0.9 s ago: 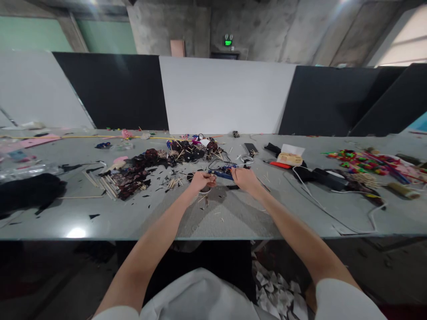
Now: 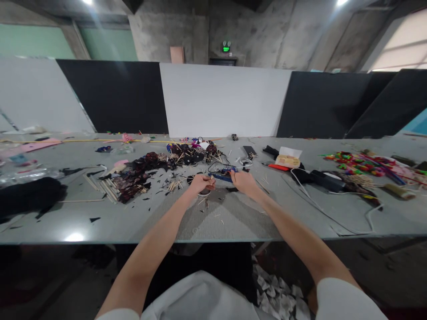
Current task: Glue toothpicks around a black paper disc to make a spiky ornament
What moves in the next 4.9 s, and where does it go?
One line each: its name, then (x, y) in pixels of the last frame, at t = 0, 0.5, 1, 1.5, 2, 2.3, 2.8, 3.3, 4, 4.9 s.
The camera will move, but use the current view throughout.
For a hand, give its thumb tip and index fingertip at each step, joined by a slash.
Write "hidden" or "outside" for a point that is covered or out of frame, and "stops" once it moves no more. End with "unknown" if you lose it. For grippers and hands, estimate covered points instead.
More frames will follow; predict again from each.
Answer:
dark blue cutting pliers: (225, 179) (227, 175) (229, 175) (225, 183) (223, 183) (224, 186) (226, 192) (226, 193) (234, 188) (267, 181)
short wooden toothpick piece: (211, 179) (211, 180) (210, 174) (207, 170) (196, 165) (183, 157) (199, 167) (206, 169) (209, 172) (217, 184)
left hand: (218, 181)/(215, 183) (218, 181)/(215, 183) (214, 175)/(213, 177) (211, 170)/(211, 173) (198, 163)/(197, 165) (185, 158)/(183, 160) (202, 166)/(201, 168) (208, 171)/(207, 172) (211, 173)/(212, 175) (219, 182)/(218, 188)
right hand: (231, 173)/(236, 179) (234, 170)/(239, 178) (238, 168)/(243, 177) (232, 175)/(237, 182) (226, 180)/(236, 184) (222, 188)/(234, 185) (222, 196)/(234, 191) (221, 197)/(233, 189) (228, 189)/(239, 189) (245, 167)/(250, 168)

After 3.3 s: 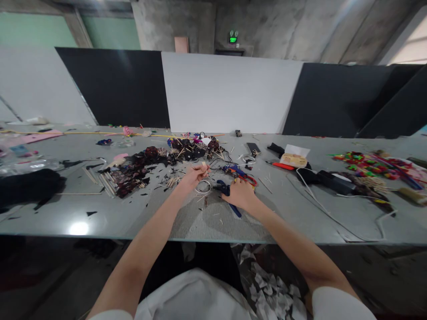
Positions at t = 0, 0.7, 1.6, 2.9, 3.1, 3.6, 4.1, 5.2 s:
dark blue cutting pliers: (226, 191) (235, 186) (270, 179) stops
blue hot glue gun: (233, 170) (233, 170) (233, 170) (238, 156) (238, 156) (237, 156) (237, 157) (224, 150)
short wooden toothpick piece: (206, 165) (209, 169) (218, 181) (225, 186) (224, 185) (224, 185) (224, 184) (196, 173)
left hand: (208, 168)/(207, 169) (212, 170)/(212, 172) (220, 179)/(219, 185) (225, 187)/(223, 188) (224, 184)/(223, 188) (226, 185)/(224, 187) (224, 184)/(225, 188) (198, 172)/(197, 173)
right hand: (221, 195)/(234, 187) (229, 187)/(241, 187) (248, 164)/(253, 166) (239, 162)/(242, 166) (239, 163)/(242, 166) (237, 164)/(241, 166) (237, 164)/(241, 166) (223, 159)/(229, 160)

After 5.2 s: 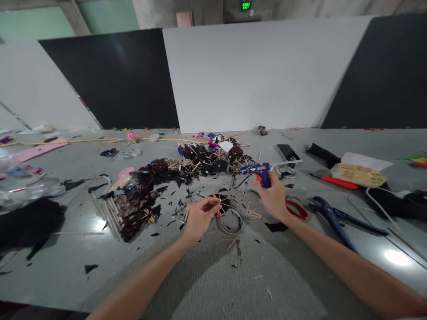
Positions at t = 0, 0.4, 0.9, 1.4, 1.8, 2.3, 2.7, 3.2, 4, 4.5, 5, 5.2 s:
blue hot glue gun: (258, 171) (252, 179) (249, 183) (247, 184) (247, 184) (244, 186) (244, 185) (248, 181) (249, 178) (246, 182) stops
right hand: (253, 179)/(259, 177) (249, 188)/(254, 187) (247, 193)/(252, 189) (246, 194)/(252, 188) (246, 194)/(251, 188) (245, 197)/(249, 192) (246, 197)/(249, 194) (247, 189)/(250, 186) (247, 189)/(250, 186) (247, 193)/(249, 189) (246, 193)/(248, 193) (246, 194)/(247, 193)

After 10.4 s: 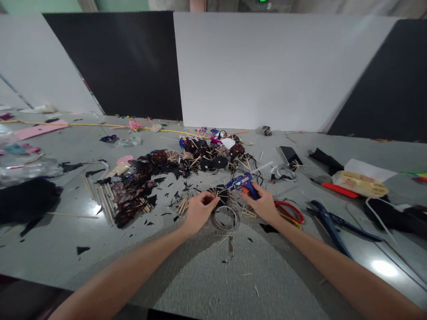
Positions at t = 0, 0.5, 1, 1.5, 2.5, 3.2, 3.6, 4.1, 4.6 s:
blue hot glue gun: (242, 182) (245, 180) (250, 178) (253, 181) stops
left hand: (219, 198)/(217, 202) (216, 196)/(217, 198) (219, 196)/(221, 199) (217, 194)/(219, 195) (213, 187)/(218, 184) stops
right hand: (240, 193)/(243, 190) (244, 192)/(246, 188) (250, 179)/(263, 176) (216, 199)/(218, 194) (224, 198)/(221, 199) stops

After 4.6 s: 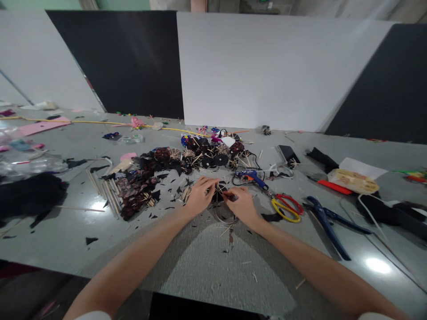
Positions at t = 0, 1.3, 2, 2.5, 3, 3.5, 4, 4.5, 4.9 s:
left hand: (214, 185)/(222, 180) (212, 188)/(220, 178) (212, 199)/(222, 194) (212, 197)/(221, 189) stops
right hand: (225, 195)/(223, 197) (235, 197)/(228, 201) (234, 200)/(226, 201) stops

